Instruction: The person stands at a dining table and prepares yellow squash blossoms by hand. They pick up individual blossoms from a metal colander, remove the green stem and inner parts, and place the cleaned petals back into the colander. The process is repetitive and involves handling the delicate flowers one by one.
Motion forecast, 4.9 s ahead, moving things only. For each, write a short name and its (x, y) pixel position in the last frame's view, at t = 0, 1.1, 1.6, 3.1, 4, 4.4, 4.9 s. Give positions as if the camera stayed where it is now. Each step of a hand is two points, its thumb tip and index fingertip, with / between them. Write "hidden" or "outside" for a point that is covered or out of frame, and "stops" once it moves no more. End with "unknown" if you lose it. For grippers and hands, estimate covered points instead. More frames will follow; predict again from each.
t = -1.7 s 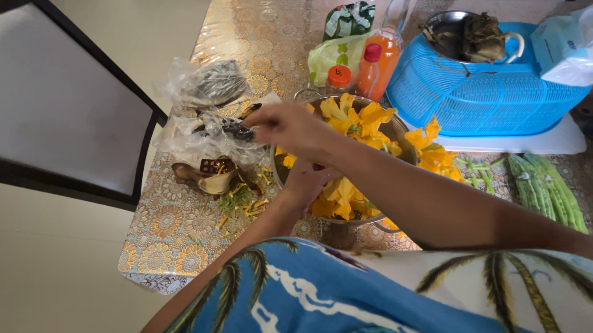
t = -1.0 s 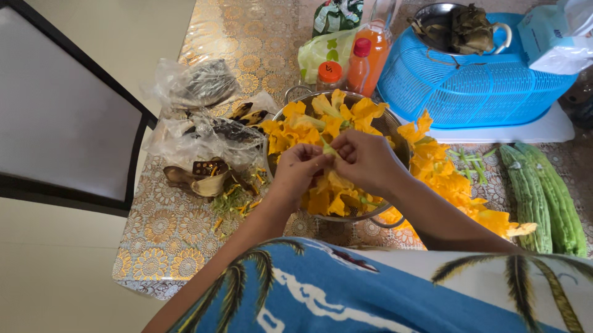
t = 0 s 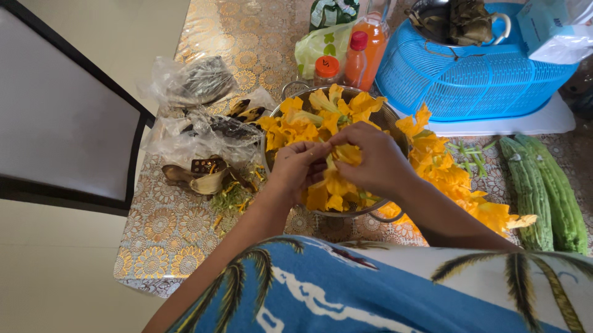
yellow squash blossom: (345, 163) (337, 184) (332, 183) (349, 144) hidden hidden hidden
yellow squash blossom: hidden hidden hidden (407, 124) (372, 112) (355, 137) (384, 155)
left hand: (324, 145)/(322, 150) (329, 157)/(323, 166) (318, 157)/(318, 163) (316, 138)/(316, 135) (315, 145)/(317, 148) (336, 122)/(348, 122) (375, 137)/(370, 129)
right hand: (340, 165)/(334, 144) (335, 160)/(335, 159) (331, 134)/(326, 134) (399, 131)/(392, 111) (372, 128)/(371, 100) (372, 143)/(358, 119) (386, 123)/(387, 115)

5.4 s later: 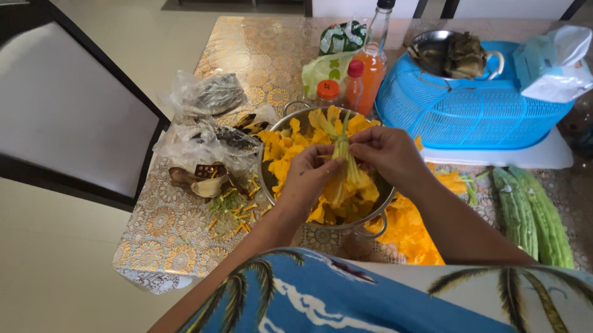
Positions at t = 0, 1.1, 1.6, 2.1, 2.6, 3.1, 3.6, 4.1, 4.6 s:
yellow squash blossom: (344, 171) (315, 172) (313, 184) (318, 190) (309, 189) (312, 196) (317, 199) (321, 194) (331, 191)
left hand: (339, 159)/(340, 152) (307, 161)/(318, 154) (315, 176)/(325, 162) (319, 174)/(312, 165) (308, 173)/(315, 171) (307, 178)/(313, 172) (313, 177)/(317, 174) (316, 163)/(319, 161) (321, 163)/(320, 160)
right hand: (355, 148)/(352, 145) (335, 152)/(333, 152) (330, 165)/(328, 159) (327, 167)/(328, 159) (330, 163)/(327, 159) (319, 155)/(320, 150) (281, 136)/(272, 123) (318, 170)/(324, 157) (331, 166)/(329, 160)

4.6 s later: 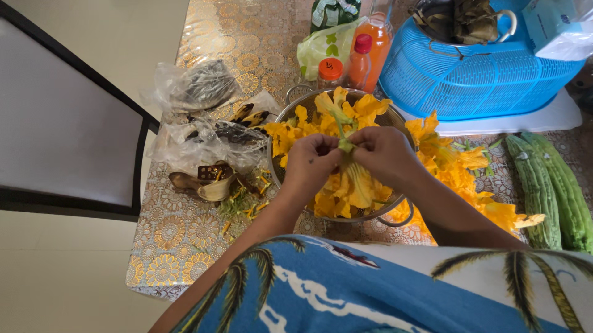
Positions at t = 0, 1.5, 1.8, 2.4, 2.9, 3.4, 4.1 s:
yellow squash blossom: (357, 179) (342, 187) (343, 184) (352, 181) (347, 184) (348, 187) (342, 176)
left hand: (342, 151)/(341, 148) (345, 153)/(342, 160) (346, 154)/(340, 162) (337, 156)/(334, 165) (331, 153)/(338, 156) (333, 161)/(336, 162) (331, 163)/(321, 157)
right hand: (354, 153)/(349, 146) (351, 158)/(352, 153) (352, 154)/(354, 152) (351, 149)/(350, 149) (351, 144)/(345, 154) (321, 133)/(318, 130) (342, 159)/(339, 151)

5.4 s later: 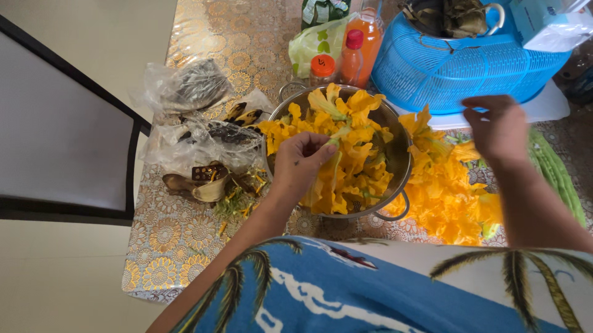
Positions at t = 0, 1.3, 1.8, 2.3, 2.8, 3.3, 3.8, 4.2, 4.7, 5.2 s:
yellow squash blossom: (332, 171) (324, 200) (358, 167) (360, 149) hidden hidden hidden hidden hidden hidden
yellow squash blossom: hidden hidden hidden (447, 171) (391, 139) (346, 150) (344, 156) (343, 155) (359, 140) (336, 157)
left hand: (333, 147)/(329, 144) (317, 162)/(313, 149) (343, 130)/(344, 131) (330, 138)/(331, 136) (313, 152)/(315, 151) (297, 146)/(300, 143) (346, 141)/(336, 120) (345, 120)/(340, 118) (363, 126)/(355, 125) (322, 128)/(316, 122)
right hand: (464, 111)/(461, 101) (253, 156)/(242, 146) (356, 148)/(357, 122) (454, 182)/(464, 158) (400, 120)/(399, 111) (361, 146)/(351, 128) (359, 134)/(345, 125) (350, 133)/(351, 112) (240, 164)/(215, 189) (329, 112)/(319, 107)

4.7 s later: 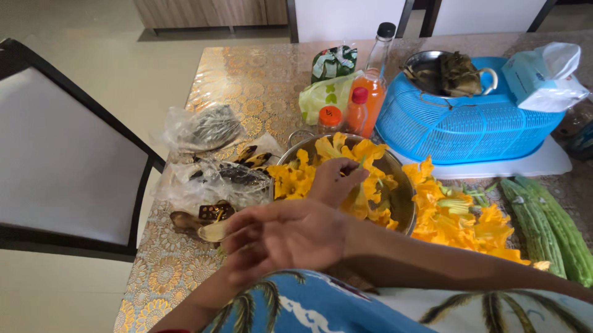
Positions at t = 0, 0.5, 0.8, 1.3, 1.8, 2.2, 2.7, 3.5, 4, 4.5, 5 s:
yellow squash blossom: (363, 188) (341, 204) (351, 225) (349, 227) (348, 230) (343, 226) (348, 223) (343, 232) stops
left hand: (366, 175)/(359, 173) (329, 176)/(323, 169) (338, 175)/(343, 184) (348, 207)/(335, 197) (343, 215)/(338, 204) (340, 210)/(332, 196) (342, 210)/(337, 198) (346, 220)/(335, 206) (346, 215)/(338, 206) (352, 224)/(342, 209) (351, 224)/(344, 203)
right hand: (255, 209)/(230, 231) (336, 164)/(327, 158) (340, 195)/(340, 180) (344, 198)/(343, 190) (350, 198)/(346, 198) (350, 197)/(343, 195) (358, 198)/(351, 195) (354, 216)/(350, 210) (360, 214)/(354, 208) (356, 214)/(354, 209) (351, 211)/(350, 213)

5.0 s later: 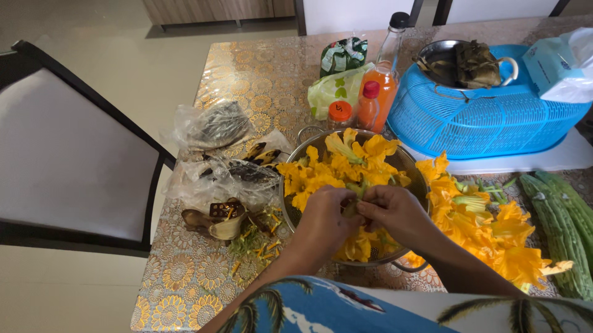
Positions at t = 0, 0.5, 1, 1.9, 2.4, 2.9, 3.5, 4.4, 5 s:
yellow squash blossom: (356, 231) (354, 230) (350, 228) (352, 230) (359, 233) (352, 214) (352, 231) (361, 223) (358, 209)
left hand: (360, 221)/(353, 200) (356, 217)/(349, 197) (350, 206)/(349, 195) (356, 216)/(351, 206) (350, 220)/(351, 215) (338, 201)/(334, 189) (352, 201)/(343, 198) (347, 201)/(346, 197) (342, 196)/(342, 200)
right hand: (360, 207)/(359, 209) (364, 199)/(362, 215) (371, 198)/(364, 201) (370, 204)/(366, 204) (290, 180)/(282, 173) (357, 163)/(350, 154) (356, 207)/(356, 194) (355, 199)/(355, 191) (356, 216)/(353, 194)

